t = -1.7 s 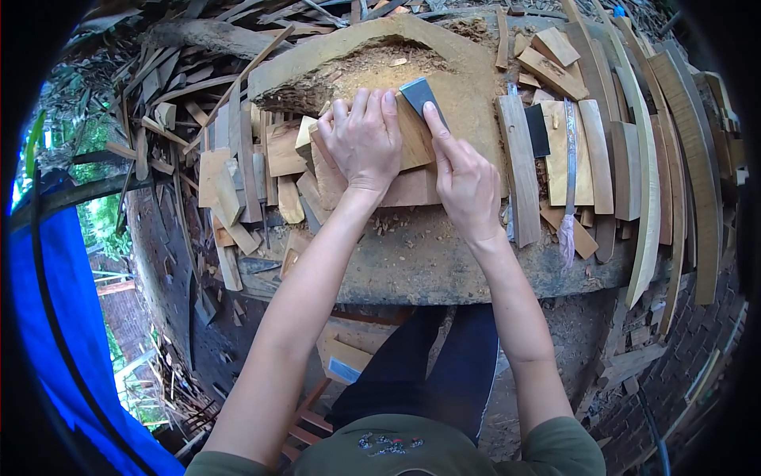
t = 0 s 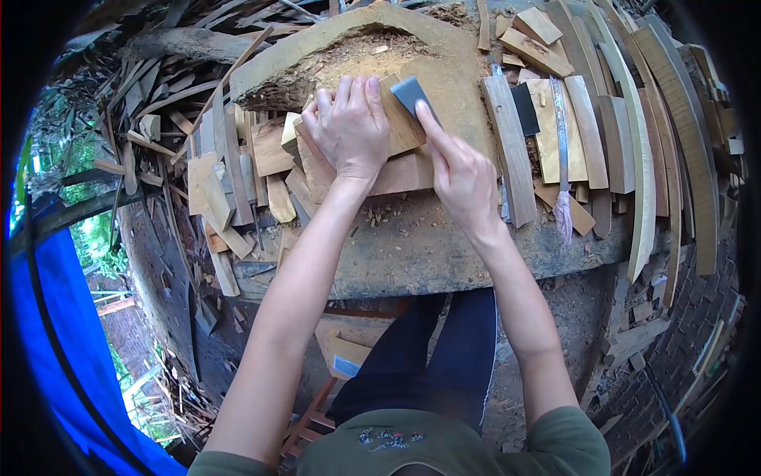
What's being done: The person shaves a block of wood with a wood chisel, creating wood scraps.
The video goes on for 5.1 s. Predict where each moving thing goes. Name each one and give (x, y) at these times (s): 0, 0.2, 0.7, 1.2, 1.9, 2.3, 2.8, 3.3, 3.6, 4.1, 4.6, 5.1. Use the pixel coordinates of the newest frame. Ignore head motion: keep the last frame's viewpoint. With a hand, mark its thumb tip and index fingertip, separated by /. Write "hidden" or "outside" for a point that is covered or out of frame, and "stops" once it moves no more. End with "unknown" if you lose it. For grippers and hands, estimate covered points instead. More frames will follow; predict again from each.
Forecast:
wood chisel with dark handle: (433, 130) (441, 150) (430, 125) (447, 160) (443, 148) (445, 154) (437, 132) (442, 147) (437, 133) (434, 127) (434, 130) (440, 139)
right hand: (434, 149)/(422, 109) (439, 159)/(427, 118) (433, 145)/(421, 103) (443, 166)/(430, 127) (439, 153)/(425, 112) (442, 159)/(433, 119) (435, 147)/(426, 109) (435, 151)/(423, 112) (431, 141)/(420, 100) (433, 138)/(416, 94) (435, 144)/(417, 101) (436, 145)/(420, 103)

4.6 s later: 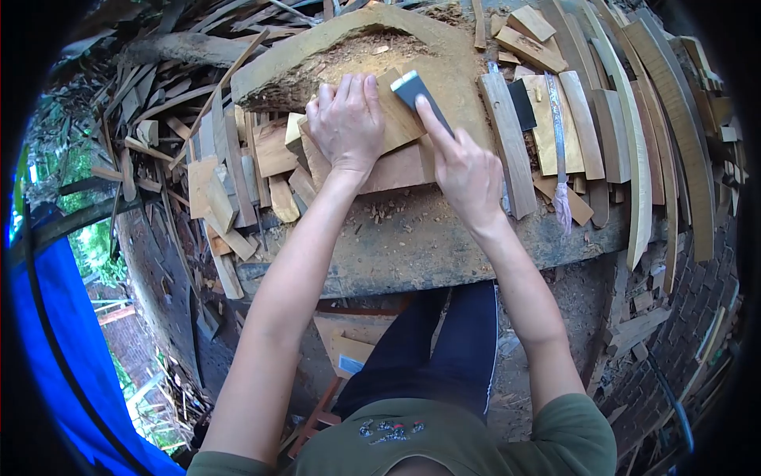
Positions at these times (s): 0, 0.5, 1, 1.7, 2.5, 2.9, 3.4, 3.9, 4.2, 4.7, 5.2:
wood chisel with dark handle: (438, 126) (444, 134) (460, 168) (453, 161) (454, 160) (443, 131) (433, 114) (444, 136) (446, 137) (430, 112) (445, 140)
right hand: (438, 139)/(421, 98) (439, 140)/(423, 100) (455, 175)/(449, 138) (448, 169)/(440, 132) (447, 161)/(438, 124) (439, 140)/(426, 103) (437, 129)/(421, 90) (438, 140)/(424, 102) (438, 141)/(424, 104) (434, 129)/(420, 89) (443, 147)/(426, 108)

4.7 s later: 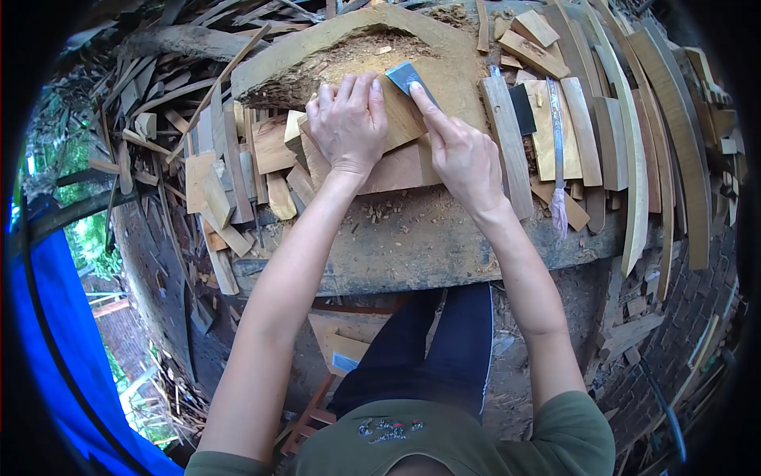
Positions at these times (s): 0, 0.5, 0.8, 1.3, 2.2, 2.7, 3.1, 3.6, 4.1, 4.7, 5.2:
yellowish wooden block: (379, 118) (376, 114) (377, 112) (379, 112) (379, 111) (378, 114) (378, 111) (376, 115) (371, 124) (375, 143) (375, 148)
wood chisel with dark handle: (432, 115) (446, 143) (436, 117) (441, 121) (450, 134) (423, 94) (466, 167) (497, 233) (459, 178) (453, 161) (457, 184)
left hand: (376, 84)/(371, 75) (372, 77)/(366, 70) (372, 79)/(367, 70) (372, 78)/(367, 69) (369, 77)/(363, 69) (372, 78)/(367, 69) (390, 80)/(367, 69) (366, 63)/(362, 77) (378, 112)/(344, 95) (391, 142)/(371, 108) (365, 122)/(332, 81)
right hand: (435, 132)/(422, 93) (443, 151)/(427, 112) (432, 127)/(419, 91) (435, 128)/(420, 91) (437, 134)/(425, 99) (423, 108)/(407, 69) (462, 177)/(451, 140) (491, 237)/(494, 202) (451, 183)/(451, 143) (422, 125)/(442, 83) (424, 145)/(450, 106)

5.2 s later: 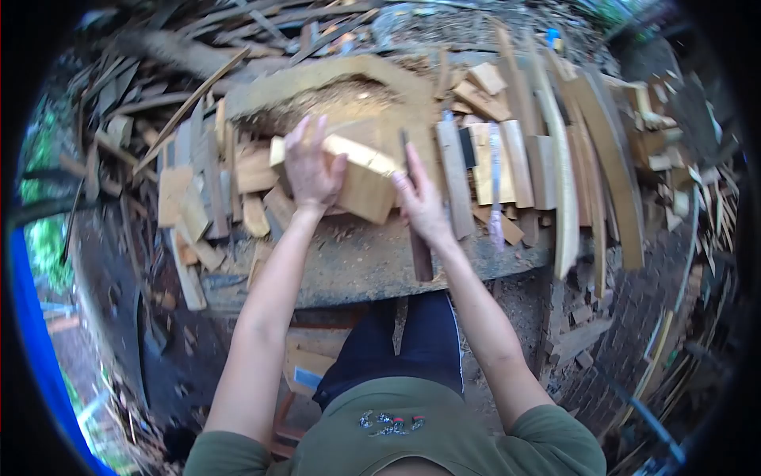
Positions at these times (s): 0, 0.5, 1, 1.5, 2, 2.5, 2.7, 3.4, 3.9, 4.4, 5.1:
yellowish wooden block: (354, 176) (387, 208) (594, 342) (562, 434) (547, 452) (561, 390) (549, 374) (540, 167) (389, 198) (390, 193) (352, 168)
wood chisel with dark handle: (415, 206) (441, 244) (568, 390) (524, 460) (510, 474) (566, 418) (582, 392) (536, 243) (475, 217) (457, 205) (438, 201)
left hand: (350, 156)/(327, 120) (369, 162)/(357, 151) (604, 329)/(595, 304) (575, 433)/(571, 414) (551, 453)/(553, 444) (575, 383)/(575, 360) (564, 365)/(567, 330) (550, 199)/(517, 141) (330, 167)/(326, 131) (387, 193)/(373, 142) (338, 153)/(310, 120)
right hand: (393, 176)/(412, 147) (427, 213)/(447, 184) (589, 390)/(603, 356) (544, 466)/(558, 443) outside/(542, 461) (586, 414)/(607, 386) (609, 391)/(634, 341) (586, 191)/(559, 177) (447, 195)/(454, 135) (422, 185)/(435, 140) (411, 178)/(413, 176)

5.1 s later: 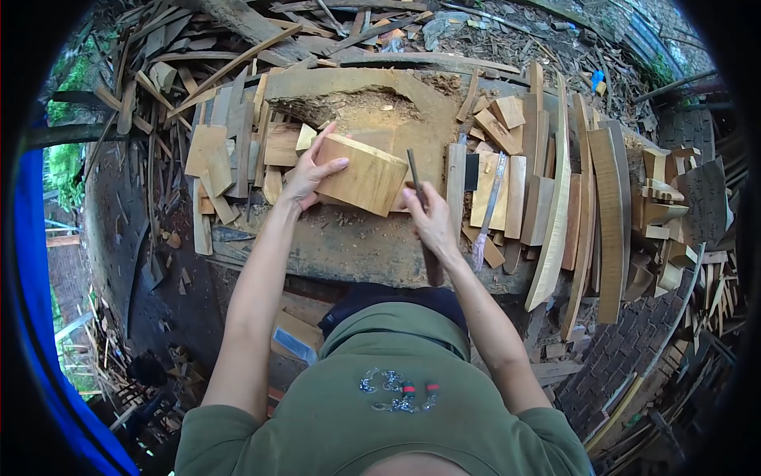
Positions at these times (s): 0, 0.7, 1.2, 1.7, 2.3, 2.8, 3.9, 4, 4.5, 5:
yellowish wooden block: (360, 174) (358, 135) (367, 186) (361, 162) (377, 158) (381, 154) (371, 162) stops
wood chisel with dark handle: (424, 217) (426, 193) (406, 208) (402, 193) (418, 189) (434, 206) (418, 189) (419, 180) (406, 197) (400, 173)
left hand: (350, 161)/(335, 124) (372, 160)/(337, 119) (365, 168)/(356, 159) (359, 122)/(345, 111) (367, 111)/(361, 105) (370, 110)/(364, 102) (375, 191)/(386, 200) (390, 197)/(400, 208) (366, 126)/(368, 118) (366, 131)/(366, 124)
right hand: (405, 194)/(411, 190) (418, 162)/(423, 152) (394, 179)/(394, 159) (390, 167)/(390, 147) (411, 170)/(406, 150) (428, 196)/(423, 178) (394, 165)/(405, 140) (397, 160)/(403, 135) (413, 212)/(403, 173) (407, 194)/(400, 154)

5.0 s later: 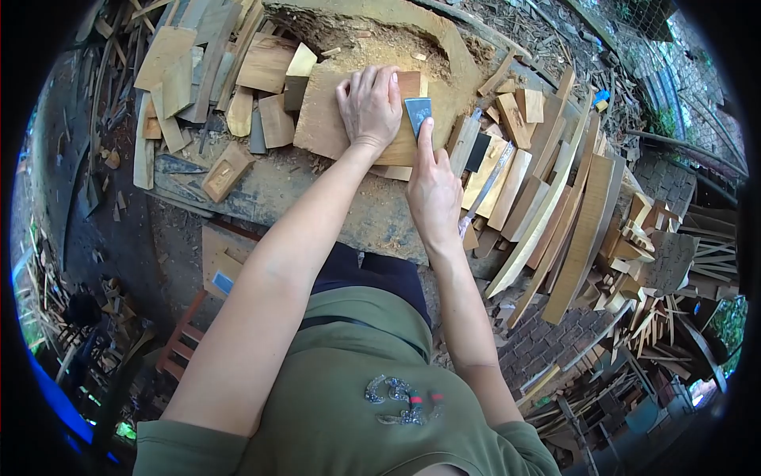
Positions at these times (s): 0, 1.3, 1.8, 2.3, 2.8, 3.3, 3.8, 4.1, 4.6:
wood chisel with dark handle: (426, 145) (428, 119) (425, 152) (425, 118) (427, 133) (429, 141) (427, 127) (427, 128) (423, 107)
right hand: (424, 171)/(434, 124) (425, 136)/(434, 98) (422, 156)/(426, 116) (425, 138)/(427, 95) (424, 145)/(427, 104) (424, 151)/(425, 114) (427, 144)/(425, 101) (426, 144)/(424, 101) (423, 125)/(421, 85)

